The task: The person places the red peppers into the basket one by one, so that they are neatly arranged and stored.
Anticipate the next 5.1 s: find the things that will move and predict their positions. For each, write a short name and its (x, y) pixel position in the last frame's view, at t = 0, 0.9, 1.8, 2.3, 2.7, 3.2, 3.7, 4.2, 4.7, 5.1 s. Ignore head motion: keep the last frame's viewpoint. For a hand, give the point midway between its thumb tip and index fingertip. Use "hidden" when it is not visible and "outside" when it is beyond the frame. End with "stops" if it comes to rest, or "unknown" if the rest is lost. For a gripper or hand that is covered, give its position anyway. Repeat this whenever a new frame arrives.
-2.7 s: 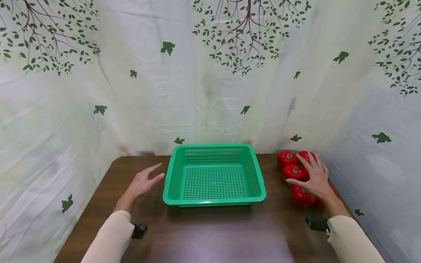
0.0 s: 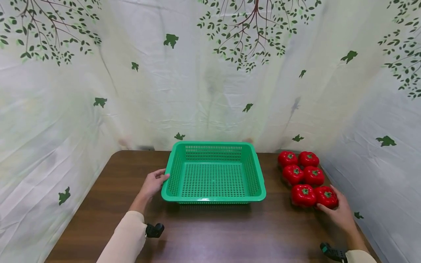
red bell pepper: (326, 197) (326, 198) (329, 198) (331, 198) (336, 195) (336, 188) (329, 179) (317, 173) (300, 166) (285, 161)
right hand: (319, 194) (319, 194) (326, 197) (329, 197) (335, 194) (337, 186) (329, 178) (315, 171) (298, 164) (285, 161)

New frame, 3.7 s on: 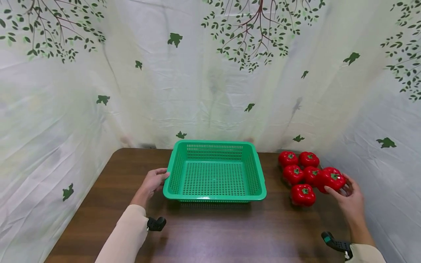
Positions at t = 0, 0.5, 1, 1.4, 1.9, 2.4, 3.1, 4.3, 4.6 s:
red bell pepper: (330, 180) (317, 173) (300, 167) (286, 161) (270, 156) (260, 156) (247, 156) (223, 157) (220, 156)
right hand: (329, 178) (315, 171) (299, 164) (286, 160) (269, 155) (259, 154) (245, 155) (220, 156) (217, 155)

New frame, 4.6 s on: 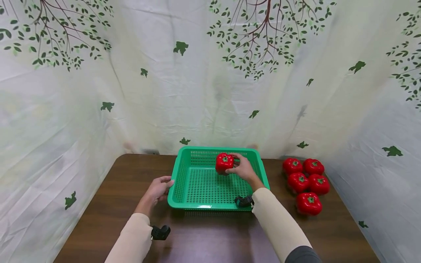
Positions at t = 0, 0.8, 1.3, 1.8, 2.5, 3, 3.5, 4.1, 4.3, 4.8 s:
red bell pepper: (225, 163) (210, 163) (204, 163) (199, 165) (194, 166) stops
right hand: (221, 162) (207, 161) (200, 163) (195, 163) (191, 164) (191, 163) (193, 163) (203, 163) (207, 164) (219, 169)

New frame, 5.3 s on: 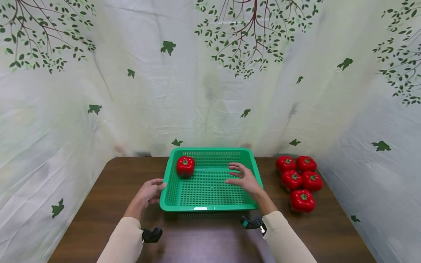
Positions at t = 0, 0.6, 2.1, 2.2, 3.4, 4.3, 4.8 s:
right hand: (221, 172) (234, 174) (285, 182) (289, 183) (298, 193) (298, 196) (297, 196)

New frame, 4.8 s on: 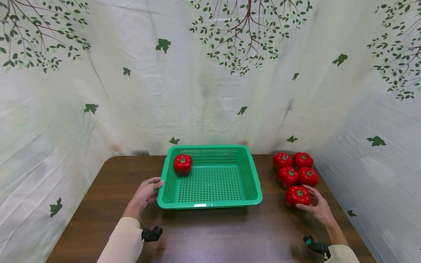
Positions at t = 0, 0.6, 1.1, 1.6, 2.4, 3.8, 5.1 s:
red bell pepper: (297, 196) (297, 191) (293, 184) (287, 178) (273, 165) (242, 160) (226, 161)
right hand: (294, 193) (294, 187) (291, 180) (285, 175) (270, 162) (239, 155) (222, 157)

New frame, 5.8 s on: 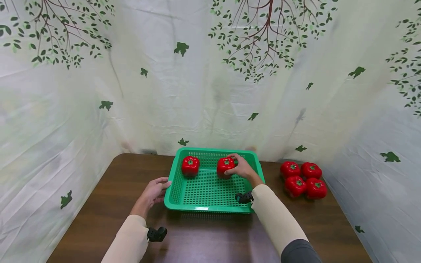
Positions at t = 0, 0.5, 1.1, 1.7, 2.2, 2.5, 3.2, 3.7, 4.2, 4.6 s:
red bell pepper: (226, 167) (219, 167) (211, 166) stops
right hand: (221, 164) (213, 164) (205, 163) (203, 164) (202, 164) (204, 163) (211, 164) (220, 165) (231, 168) (241, 170)

